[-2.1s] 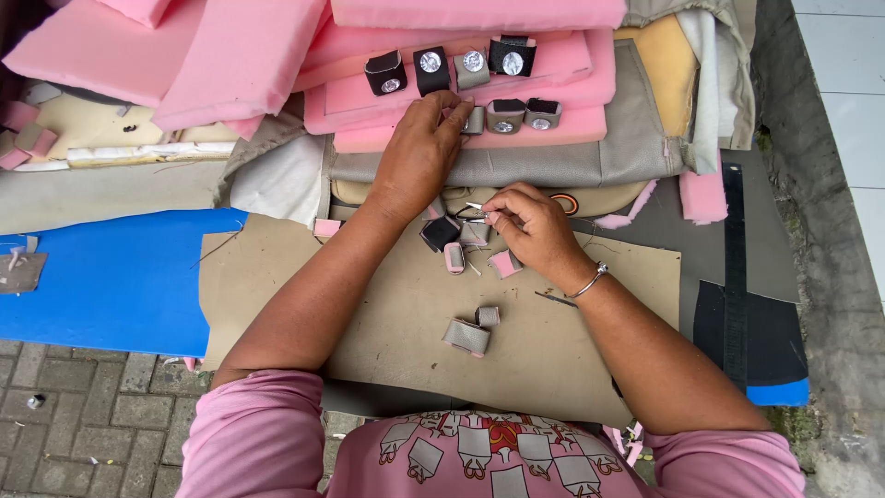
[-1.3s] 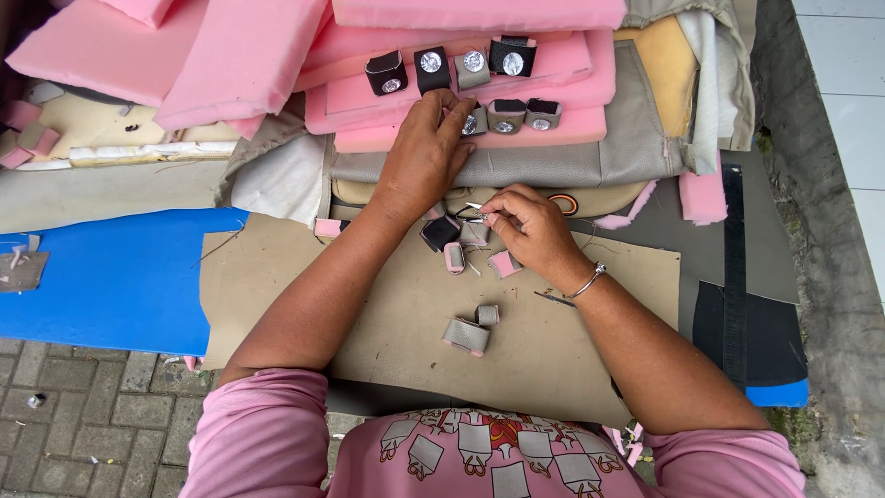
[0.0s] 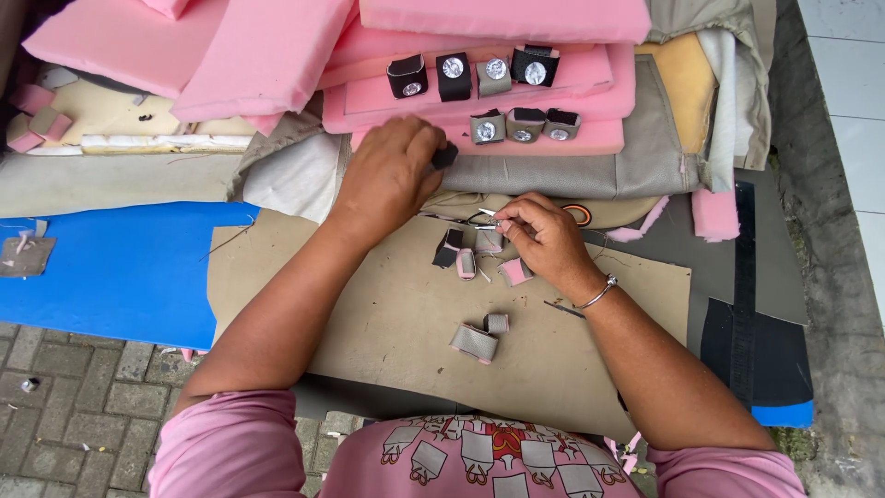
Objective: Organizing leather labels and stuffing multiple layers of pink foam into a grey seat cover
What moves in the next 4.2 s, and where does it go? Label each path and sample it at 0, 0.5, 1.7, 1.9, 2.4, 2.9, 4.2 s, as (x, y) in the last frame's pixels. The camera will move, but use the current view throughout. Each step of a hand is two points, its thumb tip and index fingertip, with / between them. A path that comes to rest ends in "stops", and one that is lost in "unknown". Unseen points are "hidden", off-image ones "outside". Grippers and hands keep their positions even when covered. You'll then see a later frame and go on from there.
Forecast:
grey leather loop with silver sticker: (442, 155) (448, 131) stops
round silver sticker: hidden (505, 161) (473, 141) (476, 137) (524, 114) (535, 111) (527, 123)
black and beige leather loop: hidden hidden hidden (363, 236) (483, 138) (428, 211) (352, 214)
grey foam-lined leather loop: (466, 263) (466, 263) (466, 263) (466, 263) (466, 263) (466, 263) (491, 143)
left hand: (437, 177)/(433, 146) (445, 146)/(445, 122) (428, 164)/(423, 132) (360, 255)/(365, 221) (481, 123)/(500, 100) (443, 191)/(446, 204) (485, 154)/(490, 123)
right hand: (508, 221)/(499, 217) (515, 159)/(504, 148) (482, 141)/(476, 129) (487, 135)/(478, 124) (539, 116)/(535, 103) (549, 111)/(539, 103) (542, 129)/(533, 118)

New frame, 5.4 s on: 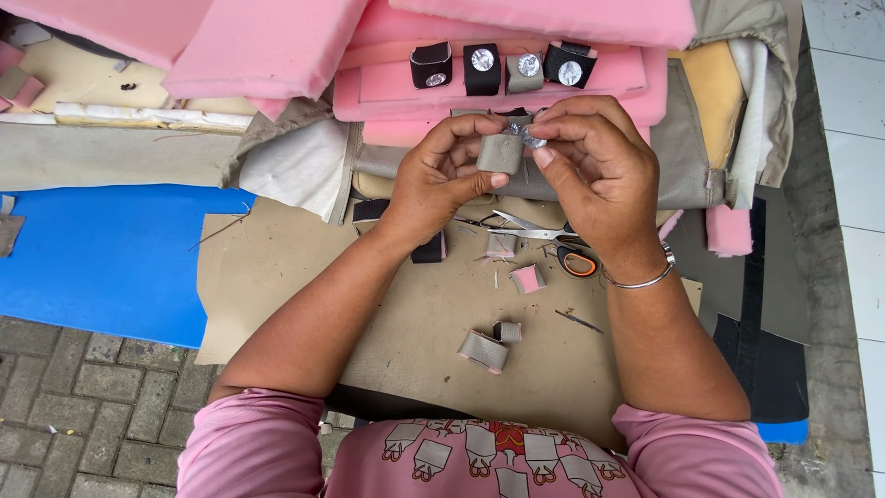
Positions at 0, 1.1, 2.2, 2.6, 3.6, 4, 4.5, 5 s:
round silver sticker: (534, 140) (567, 126) (550, 133) (549, 133) (520, 149) (526, 141) (547, 131) (553, 127)
large grey foam-lined leather loop: (484, 351) (484, 351) (484, 351) (484, 351) (484, 351) (484, 351) (484, 351) (490, 290)
small grey leather loop: (507, 332) (507, 332) (507, 332) (507, 332) (507, 332) (507, 332) (507, 332) (488, 267)
pink and grey leather loop: (527, 278) (531, 181) (503, 229) (497, 303) stops
small grey foam-lined leather loop: (501, 245) (501, 245) (501, 245) (524, 218) (502, 156) (506, 160) (490, 224) (490, 224)
left hand: (509, 180)/(495, 126) (512, 184)/(536, 194) (498, 234)/(522, 217) (525, 224)/(537, 193) (504, 177)/(501, 138) (497, 171)/(498, 138) (488, 352)/(542, 320) (485, 291)/(503, 275)
right hand: (545, 144)/(539, 126) (576, 126)/(571, 119) (559, 135)/(550, 125) (559, 132)/(550, 124) (531, 151)/(522, 145) (538, 143)/(530, 136) (557, 132)/(551, 127) (567, 126)/(559, 122)

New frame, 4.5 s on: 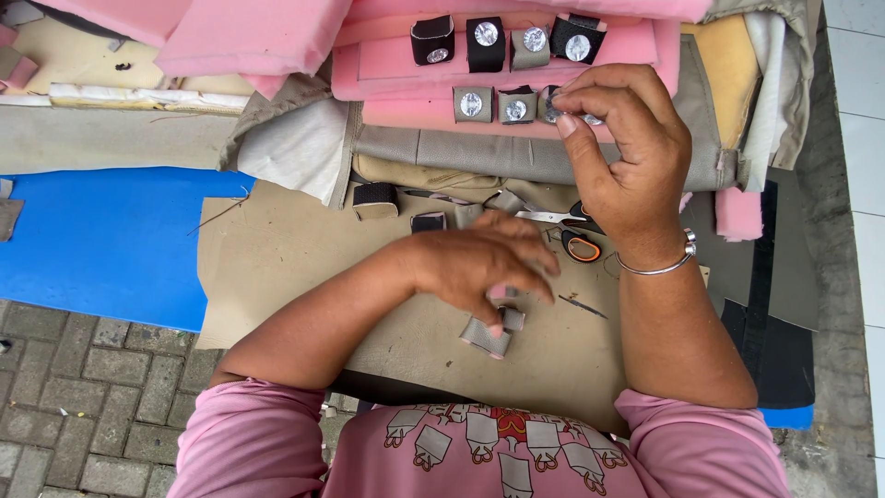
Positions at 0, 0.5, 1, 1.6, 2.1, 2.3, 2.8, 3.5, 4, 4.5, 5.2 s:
grey foam-lined leather loop: hidden hidden hidden hidden hidden hidden (459, 212) (459, 212) (468, 215) (495, 193) (485, 160)
round silver sticker: (559, 108) (565, 104) (568, 103) (561, 106) (562, 108) (563, 104) (565, 104) (557, 110) (555, 112) (559, 111) (539, 131)
large grey foam-lined leather loop: (485, 338) (496, 275) (523, 159) (580, 278) stops
small grey leather loop: (513, 320) (494, 252) (517, 235) stops
pink and grey leather loop: (502, 293) (502, 293) (502, 293) (502, 293) (502, 293) (472, 241) (505, 163) (517, 187) hidden hidden hidden
small grey foam-lined leather loop: (506, 203) (506, 203) (506, 203) (499, 213) (494, 219) stops
left hand: (494, 337)/(549, 306) (491, 276)/(509, 260) (510, 168)/(522, 120) (455, 289)/(491, 248) (489, 225)/(502, 211) (461, 269)/(502, 239) (492, 160)/(501, 151) (496, 174)/(526, 146) (490, 212)/(493, 192) (482, 201)/(506, 167) (480, 135)/(489, 140)
right hand: (570, 108)/(563, 103) (579, 103)/(571, 98) (584, 100)/(576, 98) (576, 105)/(566, 104) (578, 105)/(569, 103) (579, 105)/(571, 101) (581, 104)/(570, 102) (570, 107)/(560, 107) (569, 111)/(560, 108) (574, 109)/(564, 108) (549, 126)/(540, 118)

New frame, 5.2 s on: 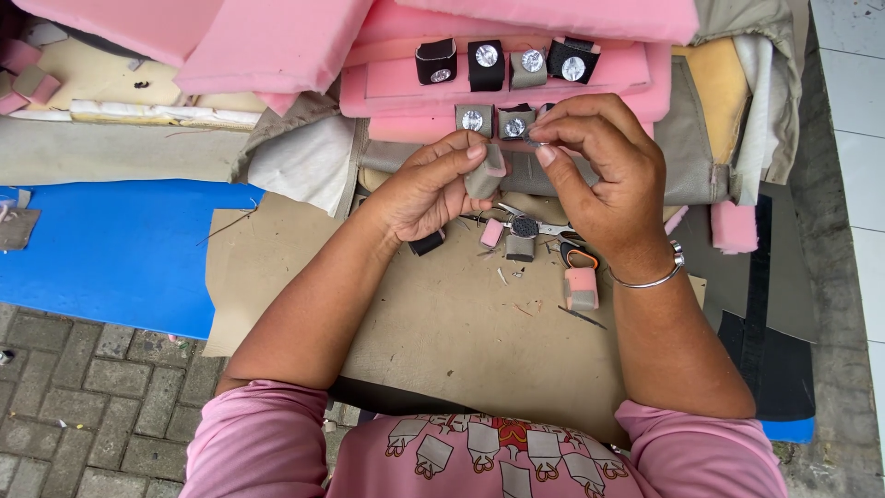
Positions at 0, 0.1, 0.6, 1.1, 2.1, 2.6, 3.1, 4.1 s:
grey foam-lined leather loop: (485, 172) (485, 174) (498, 156) (499, 157) (494, 155) (500, 140) stops
round silver sticker: (536, 144) (529, 148) (515, 143) (514, 141) (500, 150) stops
left hand: (481, 149)/(490, 153) (486, 155)/(476, 159) (507, 183)/(505, 136) (509, 195)/(506, 130) (504, 190)/(502, 135) (502, 163)/(497, 110) (499, 170)/(495, 133) (495, 150)/(495, 119)
right hand: (546, 139)/(537, 132) (539, 145)/(529, 136) (526, 144)/(520, 135) (525, 144)/(518, 138) (514, 152)/(496, 135) (511, 156)/(520, 101) (516, 152)/(512, 120) (520, 147)/(511, 118)

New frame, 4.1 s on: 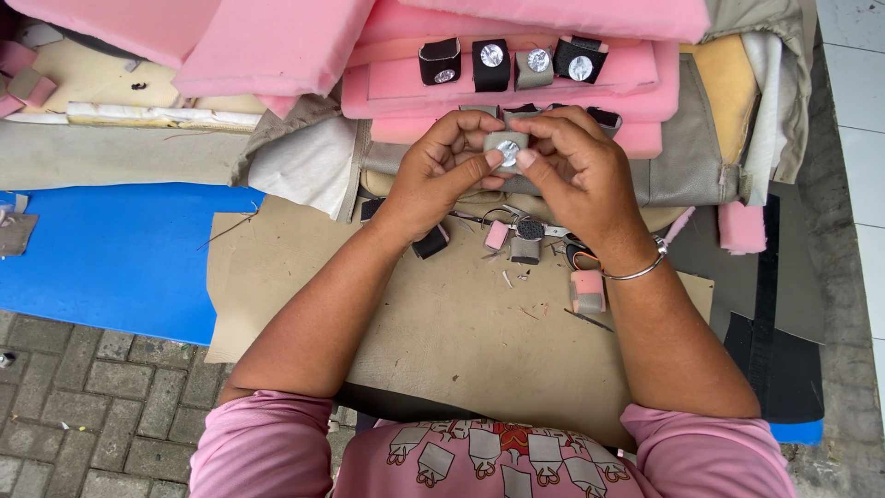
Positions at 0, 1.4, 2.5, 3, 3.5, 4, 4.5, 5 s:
black leather loop with low silver sticker: (440, 62) (440, 62) (440, 62) (440, 62) (446, 61) (458, 100) (482, 142) hidden
black leather loop with silver sticker: (491, 65) (491, 65) (491, 65) (491, 65) (491, 65) (487, 71) (473, 90) (472, 84)
grey leather loop with silver sticker: (534, 68) (534, 68) (534, 68) (534, 68) (534, 68) (525, 73) (516, 89) hidden
wide black leather loop with silver sticker: (579, 61) (579, 61) (579, 61) (579, 61) (575, 64) (553, 78) (518, 135) (517, 163)
grey leather loop with silver sticker: (521, 113) (521, 113) (521, 113) (521, 113) (521, 113) (502, 167) hidden hidden
small grey leather loop with silver sticker: hidden (563, 123) (563, 123) (563, 123) (557, 123) (536, 134) hidden hidden
grey leather loop with silver sticker: (478, 109) (478, 109) (478, 109) (478, 109) (478, 109) (477, 131) hidden hidden
grey foam-lined leather loop: (506, 151) (436, 120) (435, 123) (435, 122) (448, 143) (448, 137) (460, 169) hidden
round silver sticker: (507, 154) (437, 133) (436, 136) (436, 135) hidden hidden hidden hidden
left hand: (500, 154)/(499, 123) (422, 134)/(428, 113) (423, 139)/(428, 111) (424, 142)/(426, 106) (458, 166)/(428, 56) (470, 157)/(448, 75) (500, 186)/(486, 117) (499, 190)/(457, 72)
right hand: (526, 151)/(516, 121) (586, 117)/(583, 93) (650, 91)/(648, 69) (649, 92)/(647, 71) (541, 143)/(615, 42) (528, 151)/(562, 82) (513, 165)/(529, 112) (498, 175)/(490, 138)

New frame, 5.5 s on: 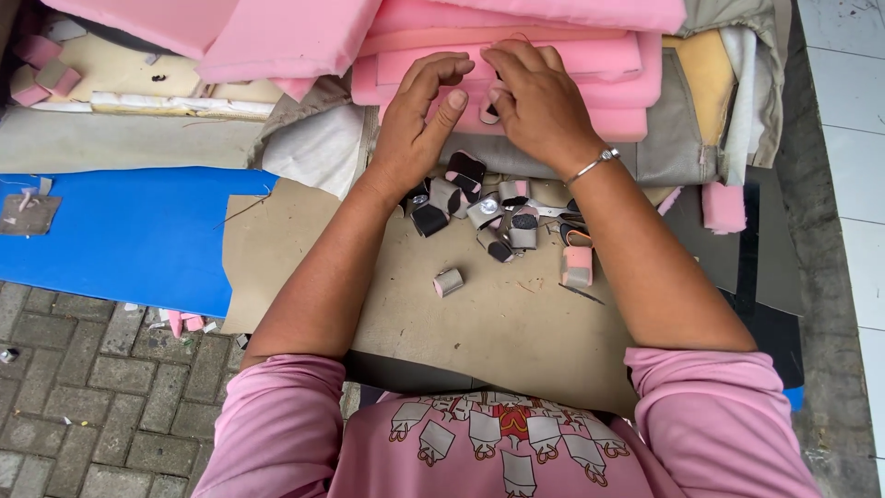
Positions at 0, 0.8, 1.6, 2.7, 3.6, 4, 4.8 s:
long pink foam sheet: (288, 35) (288, 35) (288, 35) (288, 35) outside outside hidden
rectangular pink foam sheet: (553, 12) (553, 12) outside outside outside outside outside
stack of pink foam sheets: (477, 24) (477, 24) (500, 25) (573, 19) (505, 31) (487, 26) (471, 31)
left hand: (460, 94)/(469, 64) (445, 152)/(439, 123) (340, 79)/outside (438, 27)/outside (231, 12)/(213, 13) outside outside
right hand: (497, 93)/(484, 53) (513, 94)/(495, 89) outside (656, 18)/outside (651, 24)/outside (652, 30)/outside outside

